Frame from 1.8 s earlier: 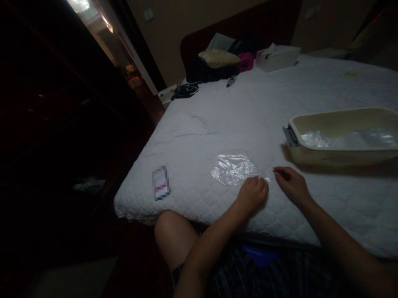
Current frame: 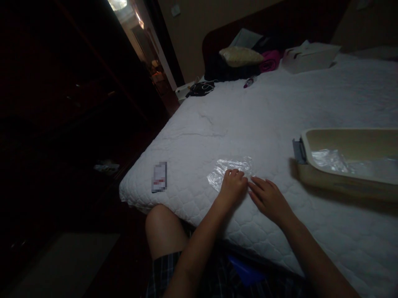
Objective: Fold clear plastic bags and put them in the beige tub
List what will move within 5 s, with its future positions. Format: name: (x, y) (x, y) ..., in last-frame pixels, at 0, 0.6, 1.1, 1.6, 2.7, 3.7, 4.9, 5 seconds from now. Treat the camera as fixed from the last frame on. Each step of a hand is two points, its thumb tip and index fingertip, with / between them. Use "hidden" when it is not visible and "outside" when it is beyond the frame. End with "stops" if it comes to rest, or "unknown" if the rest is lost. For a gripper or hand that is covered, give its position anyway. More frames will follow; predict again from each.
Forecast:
clear plastic bag: (229, 171) (230, 175) (231, 177) (232, 177) (233, 180) (228, 177) stops
left hand: (246, 182)/(245, 181) (204, 173)/(209, 169) (212, 176)/(212, 182) (212, 165)/(212, 170) (215, 168)/(216, 168) (213, 177)/(218, 172) (213, 174)/(213, 176) (214, 174)/(213, 175)
right hand: (251, 192)/(246, 183) (260, 187)/(250, 179) (255, 175)/(250, 174) (252, 164)/(251, 166) (247, 165)/(247, 164) (243, 178)/(238, 170) (245, 174)/(248, 175) (245, 174)/(247, 174)

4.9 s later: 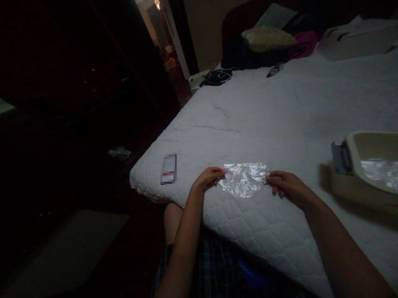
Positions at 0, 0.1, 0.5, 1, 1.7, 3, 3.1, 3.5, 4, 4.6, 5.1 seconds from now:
clear plastic bag: (244, 179) (243, 179) (242, 179) (243, 179) (243, 183) (235, 184) (233, 181) (230, 182) (234, 184) (241, 185) (232, 188)
left hand: (226, 173)/(225, 174) (226, 173)/(226, 174) (225, 174)/(225, 172) (226, 175)/(226, 173) (225, 176)/(224, 174) (231, 204)/(234, 195) (237, 207)/(239, 196) (238, 206)/(240, 194) (238, 205)/(239, 193) (235, 201)/(234, 186) (228, 200)/(229, 186)
right hand: (264, 177)/(266, 179) (264, 177)/(265, 177) (264, 176)/(265, 176) (263, 175)/(265, 175) (266, 176)/(266, 174) (254, 175)/(251, 163) (246, 172)/(243, 165) (248, 181)/(240, 176) (248, 200)/(238, 193) (247, 201)/(238, 194) (238, 198)/(237, 182)

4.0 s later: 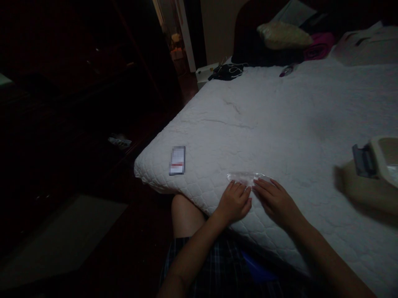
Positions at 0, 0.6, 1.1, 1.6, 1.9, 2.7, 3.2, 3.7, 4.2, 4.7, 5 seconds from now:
clear plastic bag: (248, 180) (255, 181) (246, 183) (245, 184) (251, 183) (262, 190) (262, 192) (261, 192) (262, 181) stops
left hand: (252, 201)/(253, 189) (249, 196)/(249, 181) (241, 194)/(242, 182) (239, 195)/(242, 183) (239, 196)/(237, 182) (256, 218)/(255, 203) (251, 191)/(255, 186) (251, 191)/(253, 186) (253, 183)/(251, 187) (252, 179)/(249, 187) (252, 180)/(250, 186)
right hand: (262, 196)/(252, 188) (260, 197)/(250, 190) (252, 193)/(251, 178) (251, 195)/(250, 179) (280, 185)/(275, 175) (304, 181)/(293, 177) (277, 197)/(273, 190) (273, 198)/(266, 191) (268, 191)/(266, 191) (270, 186)/(273, 183) (276, 181)/(276, 178)

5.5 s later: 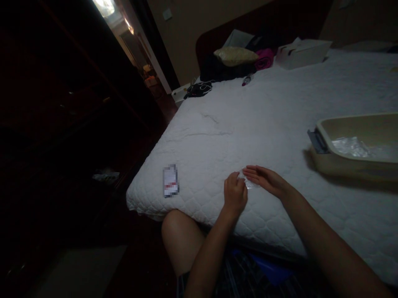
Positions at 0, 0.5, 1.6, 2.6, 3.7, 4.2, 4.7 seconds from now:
clear plastic bag: (248, 179) (250, 178) (252, 179) (257, 185) (389, 125) (363, 135) (329, 152)
left hand: (244, 185)/(245, 180) (243, 186)/(246, 181) (243, 182)/(242, 185) (253, 186)/(248, 185) (249, 179)/(246, 183) stops
right hand: (255, 168)/(249, 168) (262, 180)/(257, 172) (273, 174)/(267, 170) (260, 178)/(259, 178) (374, 125)/(373, 124) (356, 135)/(354, 132) (333, 157)/(324, 152)

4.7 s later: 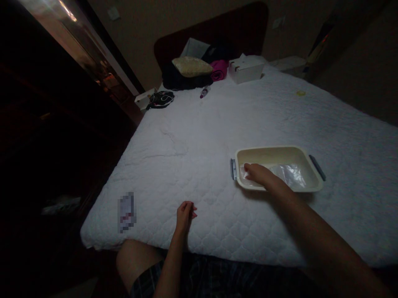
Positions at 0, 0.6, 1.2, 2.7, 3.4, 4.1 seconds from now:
left hand: (192, 202)/(193, 204) (192, 202)/(193, 205) (199, 219)/(201, 214) (138, 218)/(129, 217) stops
right hand: (249, 177)/(245, 172) (248, 170)/(244, 171) (220, 225)/(217, 212) (222, 237)/(220, 222) stops

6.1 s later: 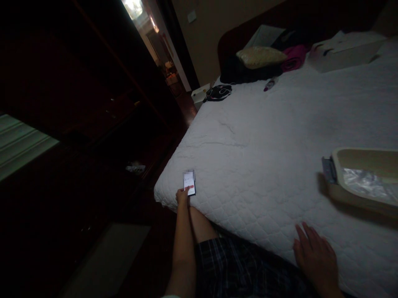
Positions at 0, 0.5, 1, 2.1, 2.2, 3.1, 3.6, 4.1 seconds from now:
smartphone with lit screen: hidden hidden (191, 183) (191, 183) (191, 183) (190, 184) (201, 183) (210, 185)

